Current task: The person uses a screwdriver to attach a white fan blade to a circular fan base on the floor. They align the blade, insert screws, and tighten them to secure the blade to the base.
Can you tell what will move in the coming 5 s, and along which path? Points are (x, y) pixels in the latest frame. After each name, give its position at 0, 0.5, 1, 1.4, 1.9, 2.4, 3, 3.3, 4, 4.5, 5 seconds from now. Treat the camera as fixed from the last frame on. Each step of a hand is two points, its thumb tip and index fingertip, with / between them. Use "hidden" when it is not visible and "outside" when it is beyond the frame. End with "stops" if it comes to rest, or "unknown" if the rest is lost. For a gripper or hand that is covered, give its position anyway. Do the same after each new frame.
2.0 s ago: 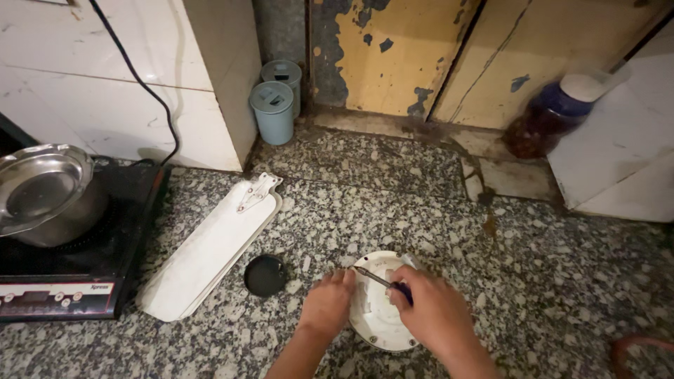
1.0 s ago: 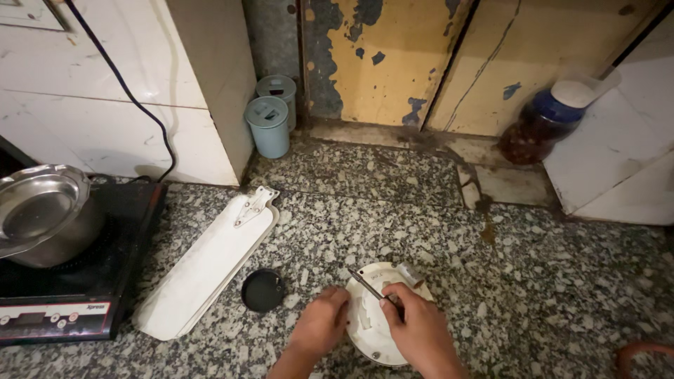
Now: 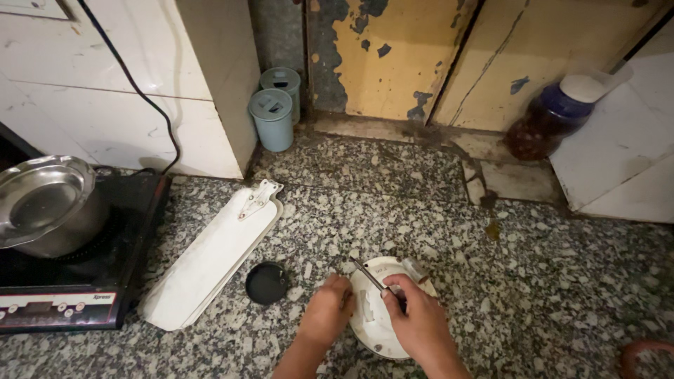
black-handled screwdriver: (383, 287) (371, 288) (334, 291) (320, 276) (344, 272) (400, 271) (408, 289) (412, 285) (414, 281) stops
white fan blade: (212, 258) (212, 258) (205, 260) (207, 249) (208, 252) (257, 329) (253, 332) stops
left hand: (352, 299)/(349, 293) (274, 283)/(269, 275) (253, 261)/(224, 229) (251, 257)/(221, 207) (259, 264)/(228, 204) (274, 343)/(283, 284) (277, 373)/(279, 292) (314, 366)/(310, 285) (350, 329)/(354, 296) (351, 334)/(355, 300) (359, 334)/(357, 297)
right hand: (384, 298)/(388, 286) (373, 297)/(375, 283) (338, 296)/(336, 288) (324, 277)/(326, 270) (348, 280)/(346, 269) (405, 277)/(402, 269) (402, 305)/(410, 288) (406, 298)/(416, 280) (400, 298)/(415, 283) stops

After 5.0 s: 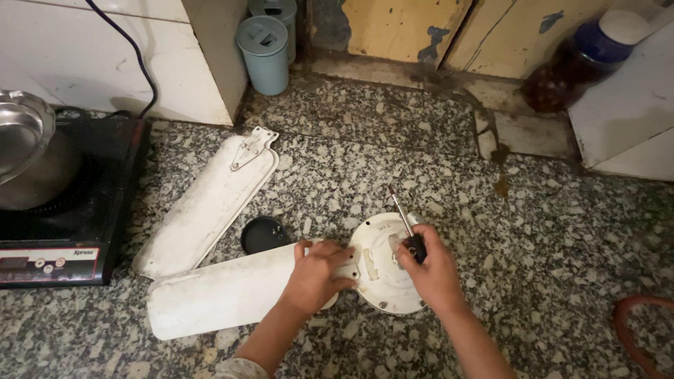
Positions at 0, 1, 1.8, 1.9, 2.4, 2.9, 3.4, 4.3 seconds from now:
black-handled screwdriver: (411, 234) (409, 234) (406, 235) (407, 236) (417, 231) (387, 236) (381, 231) (387, 225)
left hand: (354, 288)/(353, 251) (351, 289)/(353, 255) (351, 291)/(353, 247) (354, 294)/(356, 245) (367, 302)/(363, 260) (318, 258)/(319, 245) (265, 235)/(264, 228) (305, 246)/(304, 239)
right hand: (398, 250)/(411, 235) (399, 252)/(406, 239) (397, 252)/(405, 236) (396, 253)/(404, 235) (399, 243)/(413, 237) (381, 249)/(391, 231) (374, 242)/(385, 227) (378, 236)/(382, 228)

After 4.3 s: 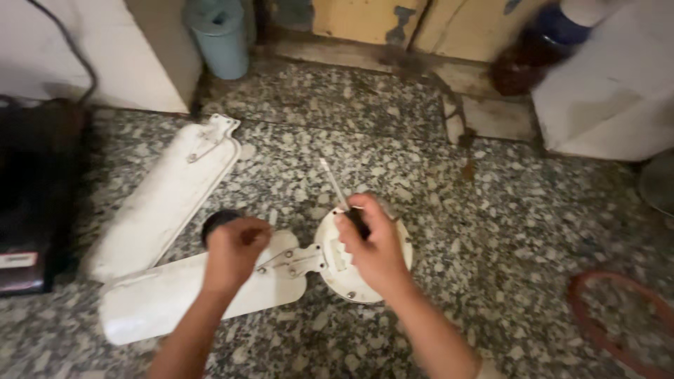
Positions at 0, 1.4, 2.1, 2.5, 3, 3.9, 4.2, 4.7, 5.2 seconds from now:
black-handled screwdriver: (348, 208) (370, 223) (374, 222) (380, 224) (376, 230) (361, 227) (361, 229) (363, 248) (336, 245)
left hand: (267, 233)/(266, 226) (313, 244)/(316, 237) (311, 242)/(314, 238) (304, 245)/(313, 235) (306, 247)/(310, 241) (311, 245)/(316, 240) stops
right hand: (338, 220)/(343, 212) (361, 233)/(365, 225) (366, 234)/(370, 223) (374, 237)/(375, 224) (368, 245)/(370, 231) (356, 241)/(361, 227) (356, 244)/(361, 226) (372, 267)/(367, 246) (376, 261)/(346, 246)

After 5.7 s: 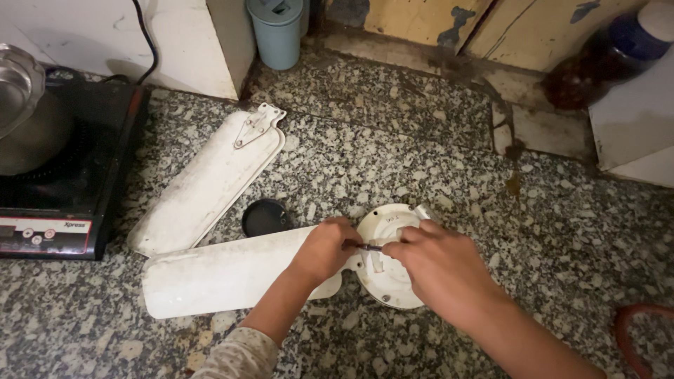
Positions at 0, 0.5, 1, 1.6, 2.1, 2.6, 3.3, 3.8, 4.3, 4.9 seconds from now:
black-handled screwdriver: (381, 248) (377, 244) (377, 244) (376, 246) (369, 242) (364, 242) (365, 238) (371, 239) stops
left hand: (353, 251)/(358, 242) (353, 250)/(358, 241) (350, 249)/(357, 241) (354, 247)/(360, 241) (354, 251)/(360, 243) (367, 260)/(367, 236) (375, 250)/(377, 235) (352, 282)/(351, 227) (322, 303)/(327, 230) (317, 306)/(327, 234)
right hand: (421, 264)/(389, 251) (412, 254)/(380, 245) (410, 247)/(385, 229) (398, 246)/(378, 227) (365, 246)/(390, 243) (368, 242)/(376, 220) (374, 243)/(393, 231) (375, 237)/(383, 219) (381, 237)/(373, 215) (376, 261)/(384, 224)

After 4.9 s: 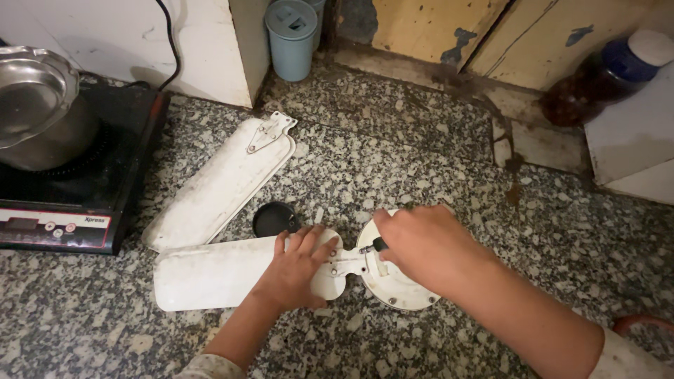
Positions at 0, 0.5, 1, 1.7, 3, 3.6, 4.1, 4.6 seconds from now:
right hand: (382, 261)/(390, 227) (382, 257)/(391, 226) (377, 250)/(381, 222) (373, 250)/(393, 228) (367, 244)/(390, 224) (367, 251)/(388, 224) (372, 263)/(393, 233) (359, 251)/(385, 211)

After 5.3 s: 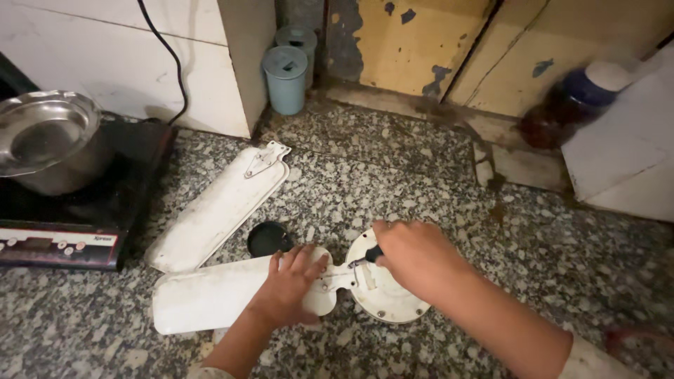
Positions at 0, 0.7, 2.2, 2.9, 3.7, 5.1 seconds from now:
black-handled screwdriver: (373, 254) (362, 249) (363, 253) (370, 264) (352, 263) (369, 262)
right hand: (378, 263)/(387, 238) (370, 246)/(368, 231) (373, 265)/(377, 236) (374, 275)/(383, 257) (378, 266)/(366, 258) (376, 272)/(390, 267)

